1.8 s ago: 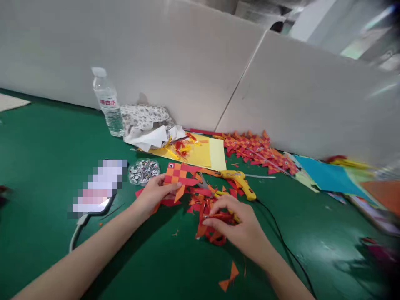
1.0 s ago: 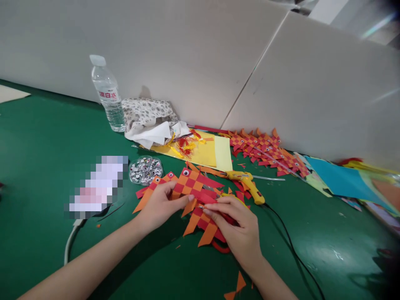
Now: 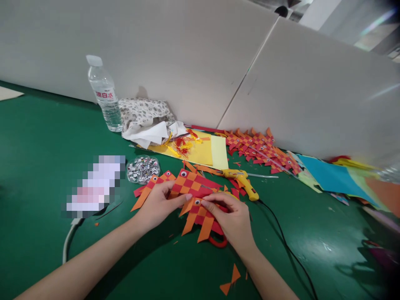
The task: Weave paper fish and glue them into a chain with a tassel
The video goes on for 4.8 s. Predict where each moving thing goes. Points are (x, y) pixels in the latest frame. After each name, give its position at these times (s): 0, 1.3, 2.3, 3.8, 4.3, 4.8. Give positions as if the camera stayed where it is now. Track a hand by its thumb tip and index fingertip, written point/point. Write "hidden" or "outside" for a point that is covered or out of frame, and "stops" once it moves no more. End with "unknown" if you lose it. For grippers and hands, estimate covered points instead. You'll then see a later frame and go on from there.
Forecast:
left hand: (194, 197)/(193, 193) (192, 195)/(192, 193) (189, 194)/(183, 198) (195, 206)/(195, 196) (195, 202)/(195, 196) (197, 203)/(190, 206)
right hand: (203, 201)/(203, 200) (204, 201)/(205, 200) (210, 202)/(212, 202) (201, 206)/(211, 193) (200, 206)/(211, 196) (206, 202)/(219, 203)

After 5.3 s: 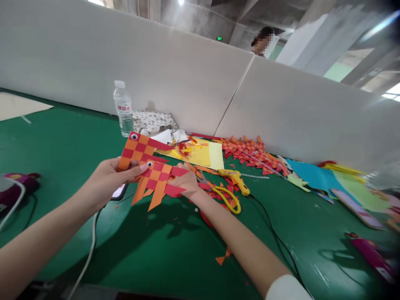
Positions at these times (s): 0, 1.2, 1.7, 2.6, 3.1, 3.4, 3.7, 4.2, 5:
red and orange woven paper fish: (139, 150) (170, 159) (165, 155) (160, 160) stops
red and orange woven paper fish: (156, 178) (185, 171) (180, 166) (175, 167) (179, 167) stops
red and orange woven paper fish: hidden (252, 198) (250, 198) (251, 203) (263, 198) (263, 198) (262, 210) (265, 193) (242, 200)
yellow hot glue gun: (235, 178) (246, 166) (241, 167) (240, 171) (267, 164) (267, 163) (250, 181) (252, 180) (258, 178)
orange paper strip: (208, 170) (208, 170) (208, 170) (208, 170) (226, 165) (221, 158) (228, 156) (227, 171) (206, 160)
left hand: (147, 165)/(144, 166) (184, 173)/(177, 169) (172, 167)/(172, 165) (209, 169)/(208, 156) (215, 167)/(211, 169) (226, 157)/(223, 159) (224, 161)/(223, 163) (221, 174)/(222, 177) (197, 165)/(194, 168)
right hand: (164, 177)/(173, 179) (245, 174)/(251, 177) (242, 174)/(249, 173) (241, 176)/(248, 175) (265, 172)/(270, 171) (268, 171)/(272, 172) (249, 181)/(257, 184) (239, 171)/(232, 162) (224, 171)/(230, 183)

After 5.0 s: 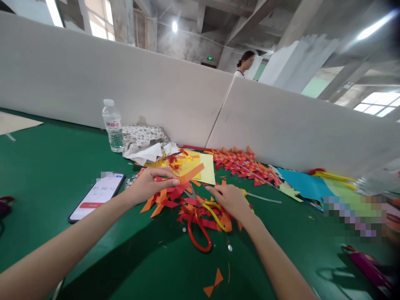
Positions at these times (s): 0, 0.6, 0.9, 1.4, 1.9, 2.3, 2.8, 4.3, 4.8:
red and orange woven paper fish: (162, 196) (162, 196) (162, 196) (162, 196) (162, 196) (162, 196) (162, 196) (162, 196) (160, 185)
red and orange woven paper fish: (228, 217) (205, 220) (203, 224) (212, 216) (234, 223) (237, 229) (252, 228) (247, 222) (243, 217)
yellow hot glue gun: (241, 193) (241, 193) (241, 193) (241, 193) (241, 193) (241, 193) (237, 192) (235, 190) (232, 190)
orange paper strip: (190, 175) (181, 183) (180, 185) (190, 183) (195, 204) (168, 211) hidden (174, 219) (174, 219)
left hand: (179, 182)/(178, 185) (184, 199)/(186, 200) (185, 198)/(188, 185) (180, 202)/(180, 183) (185, 184)/(184, 190) (173, 217)/(174, 213) (187, 206)/(186, 206) (172, 208)/(169, 209) (152, 186)/(141, 195)
right hand: (210, 185)/(217, 198) (188, 192)/(188, 190) (187, 196)/(185, 197) (209, 181)/(208, 183) (217, 190)/(217, 190) (218, 196)/(218, 199) (236, 198)/(245, 206) (235, 195)/(240, 201) (237, 191)/(241, 204)

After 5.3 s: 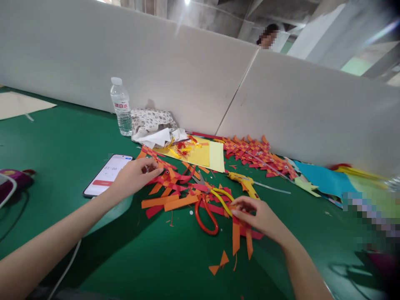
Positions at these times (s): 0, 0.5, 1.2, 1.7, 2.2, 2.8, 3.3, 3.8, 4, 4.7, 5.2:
red and orange woven paper fish: (152, 158) (163, 185) stops
red and orange woven paper fish: (166, 177) (167, 205) stops
red and orange woven paper fish: (242, 225) (222, 238) (180, 259) (182, 259) (179, 256) (180, 254) (179, 256) (179, 257) (179, 256) (176, 264) (158, 257)
yellow hot glue gun: (245, 182) (245, 182) (242, 184) (243, 179) (193, 190) (191, 193) (190, 194) (189, 194) (189, 195) (187, 196) (187, 197)
left hand: (163, 169)/(158, 174) (164, 220)/(158, 230) (172, 260)/(181, 238) (176, 275)/(184, 252) (173, 271)/(181, 250) (173, 270)/(181, 250) (173, 271)/(181, 252) (172, 271)/(180, 252) (173, 270)/(181, 251) outside/(184, 285) (150, 284)/(168, 270)
right hand: (232, 209)/(232, 209) (220, 219)/(218, 212) (231, 188)/(238, 182) (237, 182)/(243, 177) (197, 202)/(203, 184) (197, 204)/(199, 187) (197, 203)/(198, 187) (198, 202)/(197, 188) (198, 202)/(198, 188) (200, 203)/(197, 191) (199, 204)/(196, 191)

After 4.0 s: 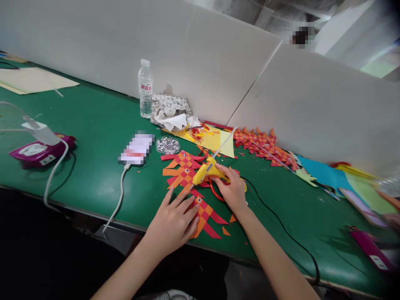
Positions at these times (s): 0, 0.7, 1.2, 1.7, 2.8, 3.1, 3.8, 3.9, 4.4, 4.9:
red and orange woven paper fish: (186, 160) (186, 160) (186, 160) (186, 160) (186, 160) (186, 160) (186, 160) (186, 160) (186, 159) (221, 124)
red and orange woven paper fish: (202, 210) (199, 214) (190, 205) (192, 199) (195, 203) stops
yellow hot glue gun: (207, 170) (207, 169) (208, 169) (207, 168) (208, 168) (208, 169) (237, 166) (237, 169) stops
left hand: (198, 218)/(203, 208) (198, 249)/(207, 227) (186, 219)/(197, 214) (189, 213)/(199, 208) (196, 213)/(199, 197) (190, 212)/(197, 200) (193, 210)/(199, 199) stops
right hand: (214, 176)/(216, 165) (217, 176)/(217, 165) (216, 177)/(216, 165) (214, 176)/(216, 164) (214, 177)/(216, 164) (214, 177)/(217, 164) (236, 172)/(247, 162) (239, 169)/(247, 159) (180, 150)/(186, 152) (235, 110)/(230, 115)

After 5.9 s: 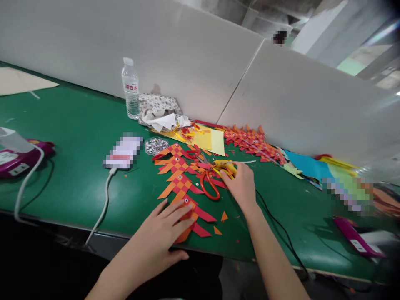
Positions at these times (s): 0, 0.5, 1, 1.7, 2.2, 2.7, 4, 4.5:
red and orange woven paper fish: (189, 214) (192, 231) (188, 222) (186, 220) (187, 220) (187, 222) (189, 222) (184, 207)
yellow hot glue gun: (227, 167) (227, 167) (200, 172) (198, 173) (198, 173) (199, 174) (197, 177) (220, 163)
left hand: (187, 249)/(198, 221) (192, 245)/(200, 238) (190, 239)/(198, 229) (189, 238)/(196, 230) (190, 239)/(197, 230) (190, 239)/(197, 231) (189, 245)/(200, 232) (184, 224)/(194, 215)
right hand: (223, 171)/(230, 165) (227, 172)/(232, 165) (209, 181)/(209, 169) (208, 182)/(206, 172) (210, 180)/(207, 172) (210, 181)/(207, 171) (211, 188)/(207, 179) (218, 172)/(227, 162)

